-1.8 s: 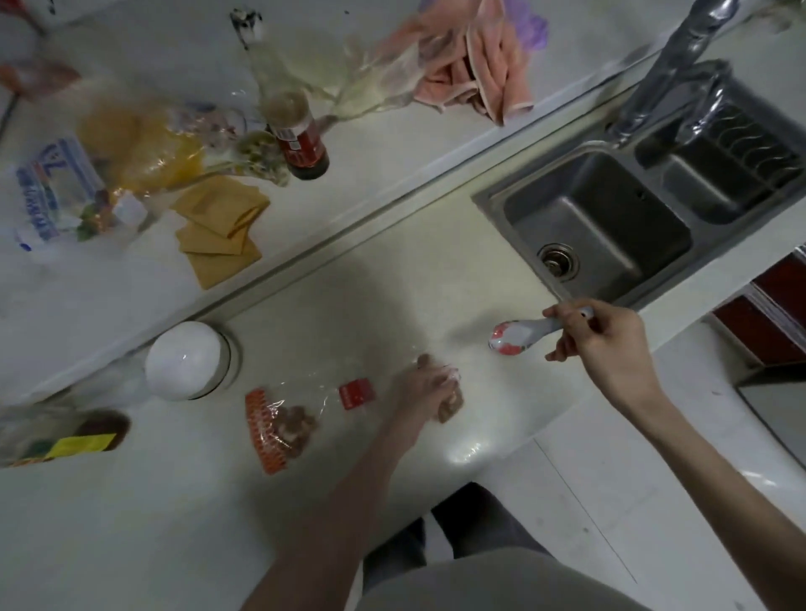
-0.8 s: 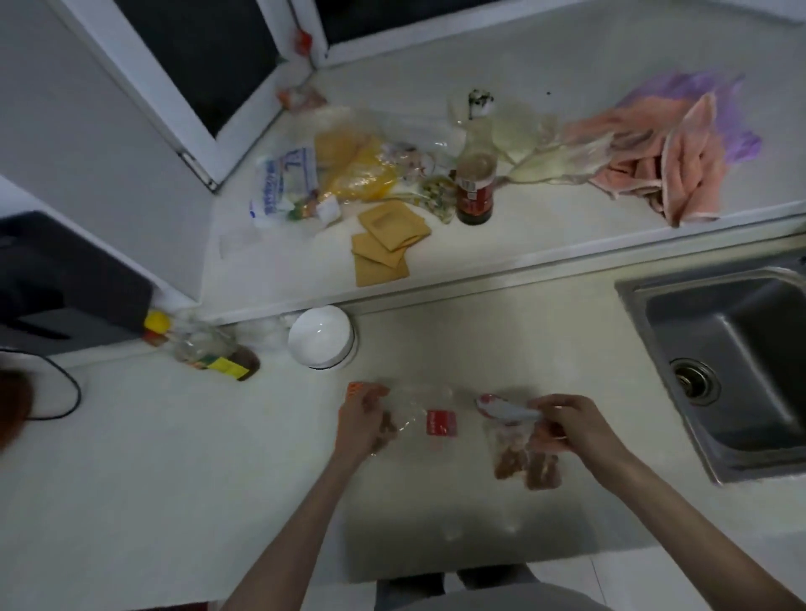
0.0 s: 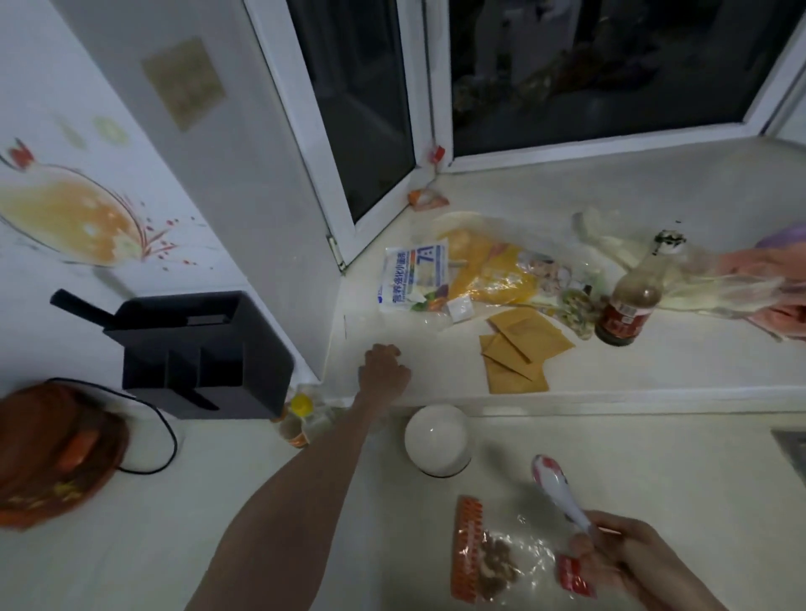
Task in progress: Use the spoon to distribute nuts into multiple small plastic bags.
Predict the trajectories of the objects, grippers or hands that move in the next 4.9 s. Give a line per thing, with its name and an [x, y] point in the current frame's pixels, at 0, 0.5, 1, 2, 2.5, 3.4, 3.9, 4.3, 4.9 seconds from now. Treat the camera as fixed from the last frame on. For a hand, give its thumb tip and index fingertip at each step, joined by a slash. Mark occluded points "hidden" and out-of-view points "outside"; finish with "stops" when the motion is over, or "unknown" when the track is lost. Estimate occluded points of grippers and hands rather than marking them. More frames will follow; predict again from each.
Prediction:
white ceramic spoon with red pattern: [562, 494] hidden hidden [624, 391] [624, 432] [617, 465] [544, 473] [555, 489] [549, 483]
small clear zip bag: [365, 328] [376, 326] [380, 323] [545, 394] [541, 439] [569, 497] [523, 507] [536, 526] [521, 515]
left hand: [400, 367]/[399, 354] [383, 327]/[365, 310] [363, 319]/[366, 318] [514, 405]/[514, 361] [502, 438]/[493, 391] [588, 493]/[593, 474] [512, 494]/[520, 525] [537, 517]/[545, 498] [529, 490]/[535, 442]

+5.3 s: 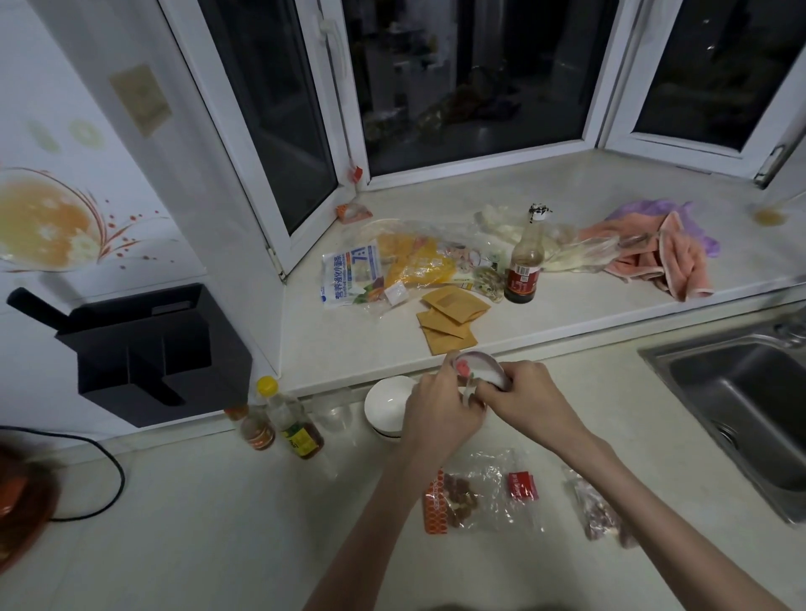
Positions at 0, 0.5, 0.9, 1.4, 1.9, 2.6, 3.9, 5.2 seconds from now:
white ceramic spoon with red pattern: [484, 370] [498, 377] [500, 382] [523, 409] [571, 483] [512, 480] [465, 467] [492, 467]
clear nut package with orange edge and red label: [480, 495] [480, 495] [480, 495] [480, 495] [483, 482] [480, 483] [450, 457] [451, 471]
small clear zip bag: [466, 391] [478, 401] [483, 416] [496, 444] [439, 487] [429, 490] [421, 478] [400, 487]
left hand: [473, 393]/[468, 365] [488, 403]/[487, 386] [521, 449]/[493, 381] [539, 457]/[509, 425] [462, 498]/[451, 484] [453, 487]/[436, 483] [441, 483]/[433, 467] [423, 482]/[408, 479]
right hand: [477, 385]/[505, 407] [494, 390]/[524, 407] [499, 399]/[520, 415] [527, 418]/[538, 441] [605, 505]/[581, 493] [539, 476]/[530, 482] [482, 469]/[484, 476] [518, 476]/[500, 466]

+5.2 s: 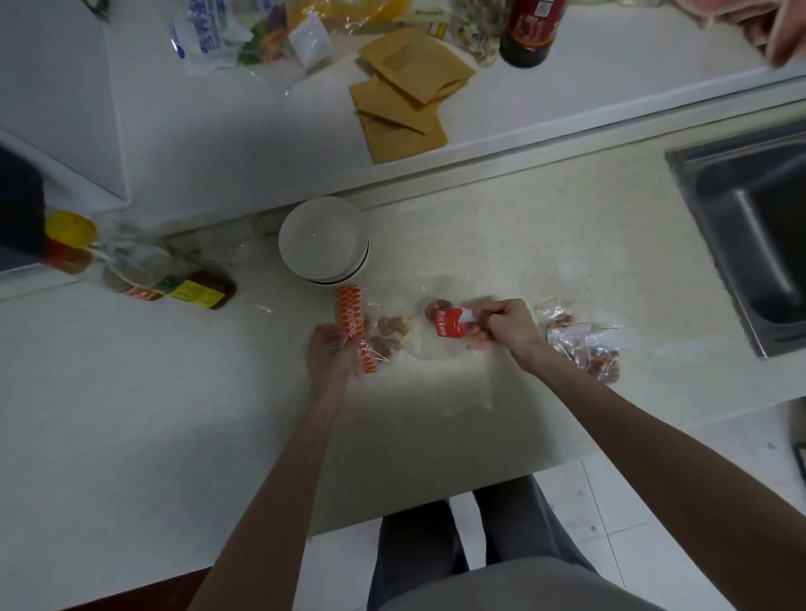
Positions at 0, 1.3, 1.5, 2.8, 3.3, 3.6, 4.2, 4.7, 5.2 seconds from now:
white ceramic spoon with red pattern: [453, 315] [497, 301] [472, 308] [425, 318] [435, 326] [424, 323] [410, 329] [407, 321] [410, 321]
clear nut package with orange edge and red label: [401, 325] [379, 332] [379, 332] [402, 325] [411, 319] [407, 318] [402, 320] [397, 312] [403, 312]
small clear zip bag: [338, 343] [468, 307] [454, 318] [344, 321] [355, 327] [355, 327] [359, 326] [357, 334] [366, 338]
left hand: [366, 335]/[347, 333] [486, 316]/[470, 301] [482, 318]/[454, 303] [360, 323]/[361, 316] [372, 330]/[373, 324] [371, 330]/[372, 321] [375, 328]/[377, 322] [367, 330]/[365, 327] [370, 335]/[368, 332]
right hand: [484, 325]/[463, 314] [521, 298]/[540, 315] [513, 304]/[500, 312] [462, 320]/[444, 318] [458, 325]/[460, 328] [454, 324]/[457, 333] [444, 339]/[435, 353] [432, 316]/[437, 332] [431, 322]/[440, 339]

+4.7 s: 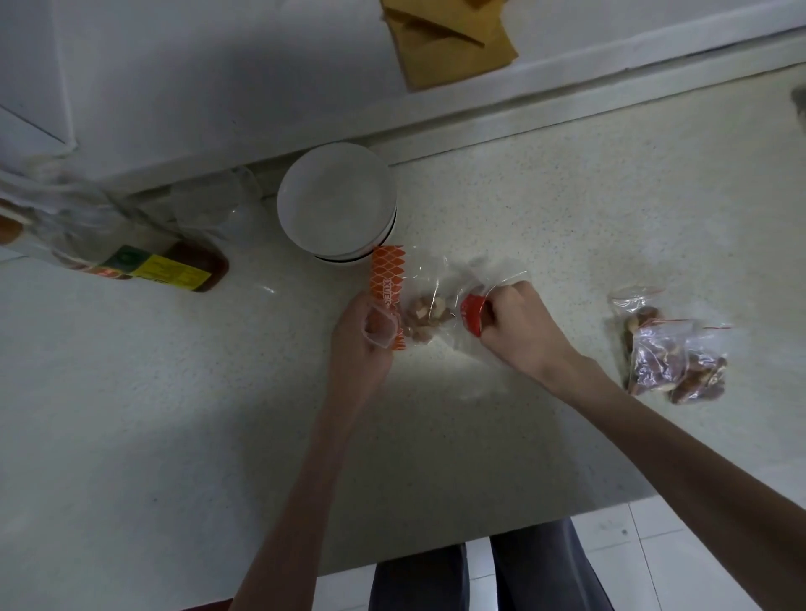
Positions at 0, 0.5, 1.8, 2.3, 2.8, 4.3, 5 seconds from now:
white ceramic spoon with red pattern: [446, 312] [448, 313] [552, 306] [595, 317] [654, 326] [546, 343] [642, 316]
clear nut package with orange edge and red label: [432, 300] [438, 300] [460, 298] [478, 300] [491, 299] stops
small clear zip bag: [379, 328] [391, 334] [376, 322] [386, 317] [436, 338] [519, 352] [469, 327]
left hand: [392, 323]/[391, 320] [396, 329]/[393, 325] [388, 316]/[383, 314] [401, 308]/[399, 312] [442, 320]/[452, 315] [528, 344]/[524, 324] [498, 319]/[485, 305]
right hand: [478, 306]/[486, 328] [476, 314]/[490, 337] [581, 317]/[560, 302] [628, 326]/[603, 314] [696, 337]/[663, 337] [598, 361]/[587, 369] [700, 324]/[650, 315]

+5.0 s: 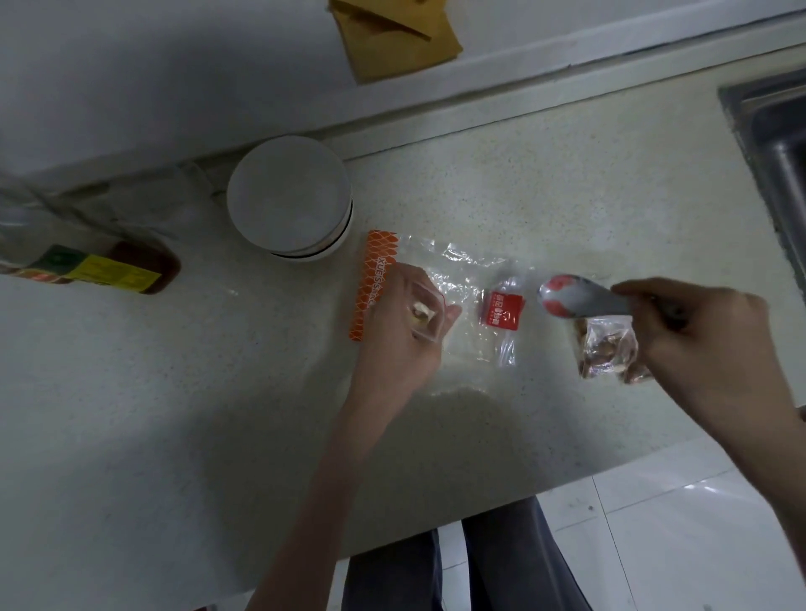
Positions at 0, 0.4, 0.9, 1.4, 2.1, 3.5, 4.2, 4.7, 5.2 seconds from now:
white ceramic spoon with red pattern: [584, 299] [558, 310] [471, 314] [473, 290] [442, 298] [434, 302] [546, 306] [600, 317] [534, 328]
clear nut package with orange edge and red label: [451, 292] [451, 292] [445, 289] [444, 285] [436, 283] [426, 294] [438, 289] [445, 283] [445, 283]
small clear zip bag: [426, 316] [364, 315] [368, 303] [369, 304] [373, 301] [366, 313] [369, 315] [469, 336] [481, 337]
left hand: [454, 307]/[439, 294] [379, 315]/[373, 305] [379, 305]/[377, 300] [377, 297]/[376, 292] [376, 294]/[382, 289] [370, 302]/[365, 294] [368, 303]/[367, 302] [475, 328]/[484, 319] [480, 340]/[481, 317]
right hand: [635, 304]/[592, 297] [599, 314]/[570, 310] [524, 316]/[496, 304] [495, 306]/[484, 278] [491, 305]/[487, 317] [439, 305]/[439, 293] [574, 315]/[559, 309] [645, 323]/[619, 315] [584, 339]/[563, 350]

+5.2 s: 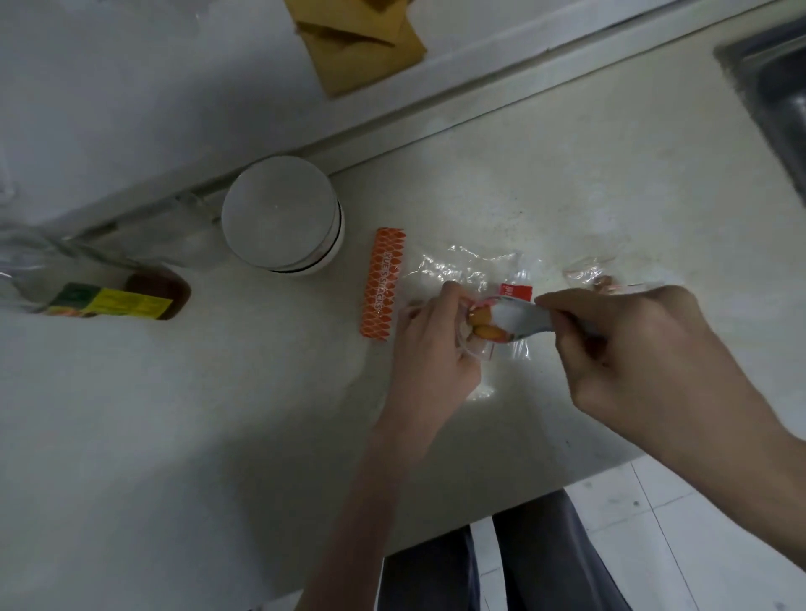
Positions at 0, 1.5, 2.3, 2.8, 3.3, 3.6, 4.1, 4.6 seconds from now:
white ceramic spoon with red pattern: [519, 319] [470, 303] [463, 296] [456, 303] [453, 293] [453, 297] [452, 292] [447, 275]
clear nut package with orange edge and red label: [438, 282] [460, 292] [454, 283] [449, 286] [447, 281] [446, 277] stops
small clear zip bag: [475, 333] [384, 308] [397, 309] [394, 314] [389, 307] [396, 301] [397, 300] [390, 297]
left hand: [476, 337]/[472, 313] [391, 302]/[390, 296] [405, 298]/[402, 298] [400, 305]/[397, 306] [392, 316]/[399, 302] [420, 289]/[412, 286] [414, 290]/[404, 286] [399, 290]/[397, 284]
right hand: [570, 326]/[550, 339] [507, 318]/[478, 285] [496, 302]/[478, 305] [498, 306]/[489, 321] [497, 296]/[493, 308] [497, 297]/[493, 311] [497, 291]/[490, 310] [491, 283]/[467, 278]

